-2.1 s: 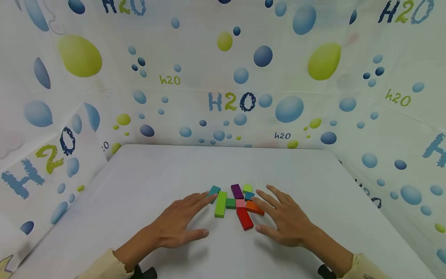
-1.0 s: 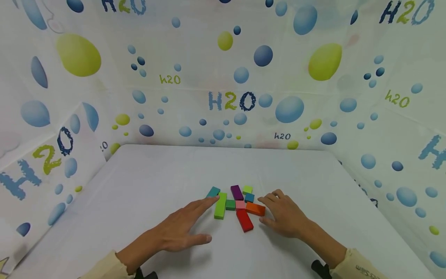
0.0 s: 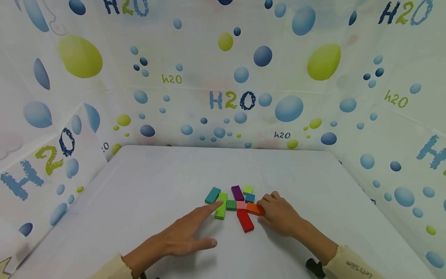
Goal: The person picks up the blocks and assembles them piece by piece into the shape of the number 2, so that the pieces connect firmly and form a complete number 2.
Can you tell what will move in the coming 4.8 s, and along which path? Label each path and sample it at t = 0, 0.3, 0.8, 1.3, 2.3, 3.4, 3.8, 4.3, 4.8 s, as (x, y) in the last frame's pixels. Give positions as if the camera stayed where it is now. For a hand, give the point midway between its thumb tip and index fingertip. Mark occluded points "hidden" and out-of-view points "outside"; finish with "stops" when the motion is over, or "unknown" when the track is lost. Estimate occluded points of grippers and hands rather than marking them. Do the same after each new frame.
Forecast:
orange rectangular block: (256, 209) (256, 209) (256, 208) (250, 220) (244, 244) (244, 249) stops
left hand: (215, 220) (214, 219) (214, 221) (216, 227) (221, 236) (221, 238) (221, 233) (219, 223) (219, 213)
right hand: (253, 214) (254, 214) (255, 214) (248, 223) (243, 248) (241, 253) (240, 250) (239, 234) (240, 225)

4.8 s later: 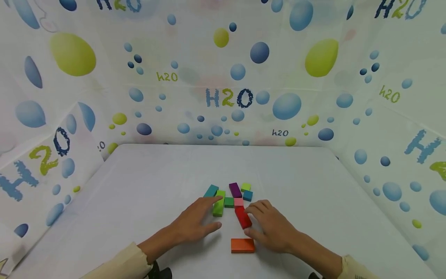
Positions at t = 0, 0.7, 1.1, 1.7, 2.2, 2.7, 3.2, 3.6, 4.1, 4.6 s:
long lime green block: (219, 203) (219, 203) (219, 203) (220, 202) (219, 201) (218, 202) (216, 204) (214, 209) (215, 218) (215, 229)
left hand: (217, 210) (217, 202) (219, 201) (216, 207) (215, 206) (214, 209) (210, 211) (207, 216) (208, 223) (207, 233)
right hand: (238, 222) (237, 214) (238, 212) stops

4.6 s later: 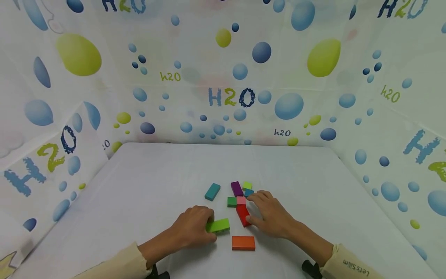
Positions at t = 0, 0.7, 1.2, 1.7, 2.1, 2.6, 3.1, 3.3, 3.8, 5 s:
long lime green block: (216, 227) (216, 239) stops
left hand: (209, 231) (209, 241) (211, 243) (211, 244) (212, 244) (214, 227) (216, 214) (218, 210) (216, 202) (215, 201)

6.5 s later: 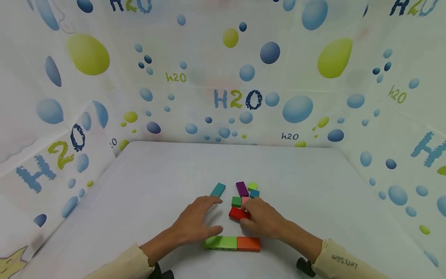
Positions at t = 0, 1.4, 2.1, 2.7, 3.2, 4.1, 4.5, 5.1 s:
red rectangular block: (239, 215) (220, 225) (219, 226) (221, 226) stops
left hand: (217, 214) (210, 228) (210, 232) (214, 236) stops
right hand: (236, 217) (218, 226) (216, 224) (225, 211) (232, 194) (235, 187) stops

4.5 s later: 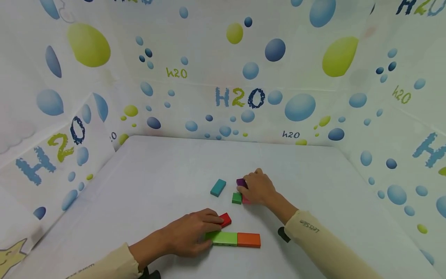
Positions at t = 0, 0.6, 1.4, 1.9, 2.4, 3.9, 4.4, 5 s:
purple rectangular block: (242, 184) (241, 183) (241, 186) (236, 198) (237, 206) (237, 213) stops
left hand: (213, 236) (214, 235) (214, 234) (214, 234) (213, 235) (213, 235) (215, 232) (222, 222)
right hand: (236, 185) (237, 185) (235, 186) (231, 199) (232, 207) (231, 213) (230, 211) (240, 200)

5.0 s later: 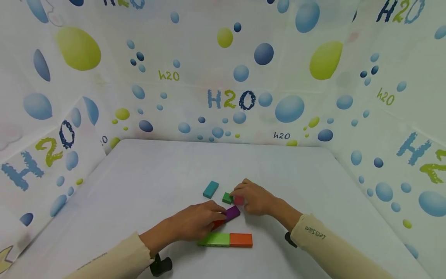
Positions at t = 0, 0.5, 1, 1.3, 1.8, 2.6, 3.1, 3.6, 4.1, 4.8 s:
right hand: (232, 200) (232, 200) (233, 198) (233, 198) (234, 199) (235, 205) (234, 206) (237, 202) (242, 193) (239, 193)

